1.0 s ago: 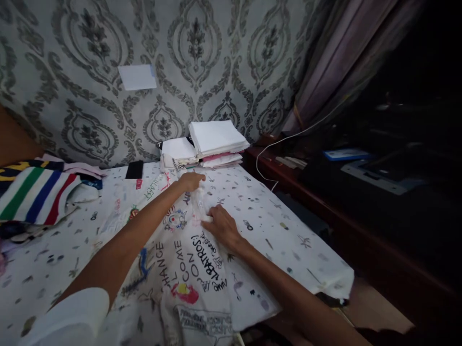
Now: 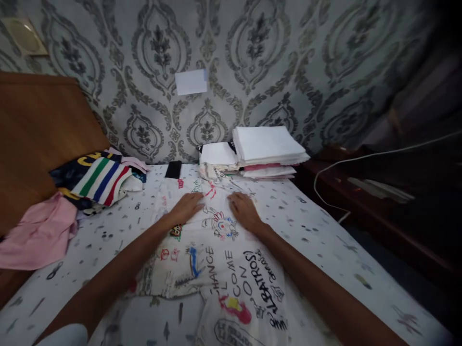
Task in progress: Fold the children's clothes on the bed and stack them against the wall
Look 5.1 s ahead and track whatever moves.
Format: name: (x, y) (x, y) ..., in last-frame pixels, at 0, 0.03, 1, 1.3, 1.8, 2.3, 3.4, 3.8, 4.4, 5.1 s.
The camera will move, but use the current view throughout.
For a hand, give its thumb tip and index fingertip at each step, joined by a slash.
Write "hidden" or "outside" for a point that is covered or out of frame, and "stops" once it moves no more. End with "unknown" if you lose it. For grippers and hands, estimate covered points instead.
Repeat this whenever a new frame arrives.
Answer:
white doodle-print children's shorts: (212, 245) (211, 245) (206, 238) (203, 236) (196, 235) (202, 237) (207, 239) (201, 238) (201, 242) (205, 242)
left hand: (202, 205)/(204, 198) (195, 203)/(197, 196) (172, 179)/(170, 174) (167, 205)/(171, 200) (131, 281)/(141, 277) (149, 239)/(140, 242) (154, 196)/(153, 195) (148, 207)/(151, 205) (159, 241)/(165, 237) (170, 193)/(167, 187)

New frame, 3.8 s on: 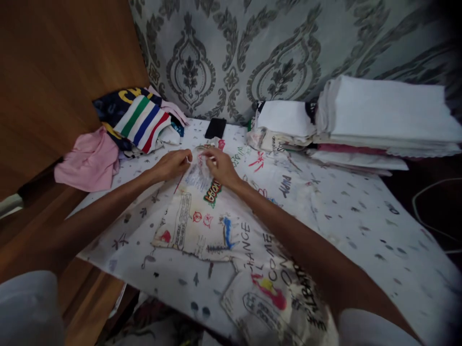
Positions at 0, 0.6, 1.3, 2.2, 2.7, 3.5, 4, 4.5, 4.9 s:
white doodle-print children's shorts: (242, 213) (248, 221) (242, 217) (249, 232) (237, 232) (234, 229) (236, 227) stops
left hand: (187, 166)/(190, 164) (201, 206)/(206, 203) (213, 155)/(209, 148) (188, 160)/(192, 156) (193, 163)/(196, 163) (195, 156)/(199, 154) (194, 155)/(192, 156) (207, 162)/(208, 151) (210, 177)/(201, 161)
right hand: (202, 163)/(199, 161) (174, 257)/(168, 251) (290, 171)/(284, 168) (346, 200)/(336, 201) (325, 186)/(318, 199) (322, 184)/(319, 180) (286, 187)/(284, 177) stops

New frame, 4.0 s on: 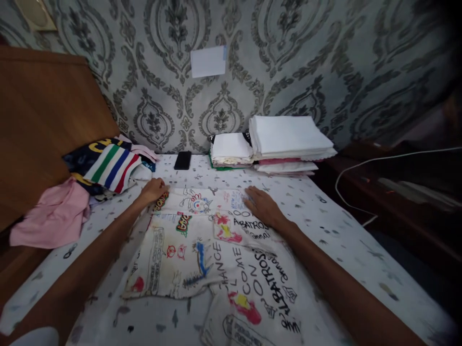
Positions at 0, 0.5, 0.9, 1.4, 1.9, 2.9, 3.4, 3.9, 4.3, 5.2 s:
white doodle-print children's shorts: (213, 248) (214, 250) (215, 250) (217, 252) (218, 256) (215, 256) (216, 253) (217, 255) (215, 255) (212, 252)
left hand: (165, 187)/(164, 188) (175, 191)/(176, 182) (181, 204)/(172, 192) (224, 238)/(224, 230) (230, 238)/(237, 240) (250, 247)/(255, 251) (168, 305)/(177, 290) (169, 286)/(173, 277) (216, 245)/(222, 242) (149, 301)/(161, 285)
right hand: (244, 201)/(242, 192) (244, 200)/(243, 191) (244, 200)/(244, 192) (271, 214)/(263, 210) (268, 230)/(263, 229) (273, 236)/(266, 231) outside outside (271, 258)/(268, 263) outside

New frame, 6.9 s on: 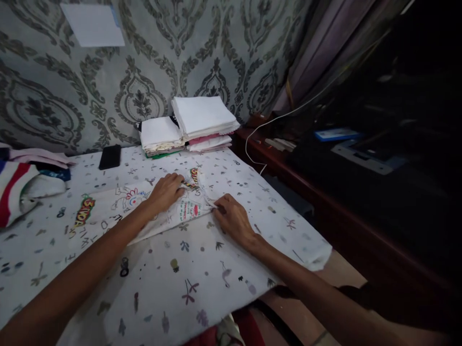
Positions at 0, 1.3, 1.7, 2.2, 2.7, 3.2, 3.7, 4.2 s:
white doodle-print children's shorts: (144, 210) (154, 207) (153, 205) (148, 208) (150, 207) (153, 210) (149, 210) (149, 210)
left hand: (182, 188)/(183, 184) (178, 175)/(173, 180) (178, 176)/(175, 178) (168, 178)/(165, 179) (159, 188)/(160, 180) (156, 220)/(159, 205) (84, 231)/(80, 233) (73, 215)/(74, 219)
right hand: (218, 210)/(213, 209) (217, 207)/(214, 202) (221, 210)/(211, 205) (223, 214)/(215, 214) (220, 212)/(214, 213) (173, 203)/(168, 197) (164, 204)/(162, 191) (164, 204)/(162, 192)

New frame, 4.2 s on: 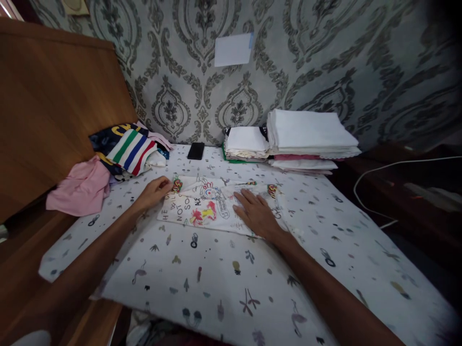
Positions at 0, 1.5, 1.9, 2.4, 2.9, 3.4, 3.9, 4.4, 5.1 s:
left hand: (174, 184)/(172, 187) (184, 199)/(183, 203) (176, 201)/(170, 203) (169, 199)/(170, 196) (168, 197)/(167, 192) (174, 203)/(174, 205) (164, 196)/(164, 197) (170, 189)/(170, 191) (179, 198)/(179, 186)
right hand: (236, 206)/(235, 194) (236, 206)/(234, 194) (231, 204)/(229, 196) (187, 182)/(183, 179) (188, 177)/(183, 176) (179, 187)/(177, 188) (180, 186)/(174, 185) (185, 174)/(183, 175) (183, 176)/(179, 172)

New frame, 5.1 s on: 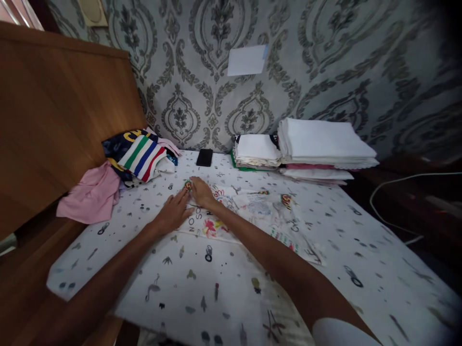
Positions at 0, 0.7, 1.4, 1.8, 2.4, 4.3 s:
white doodle-print children's shorts: (240, 215) (239, 216) (263, 222) (262, 221) (259, 220) (291, 223)
left hand: (191, 207)/(190, 194) (187, 195)/(184, 197) (234, 203)/(235, 195) (248, 218)/(242, 202) (232, 202)/(232, 193) (299, 239)/(292, 216)
right hand: (194, 184)/(189, 179) (221, 184)/(211, 179) (237, 198)/(237, 184) (245, 203)/(245, 186) (234, 196)/(234, 191) unknown

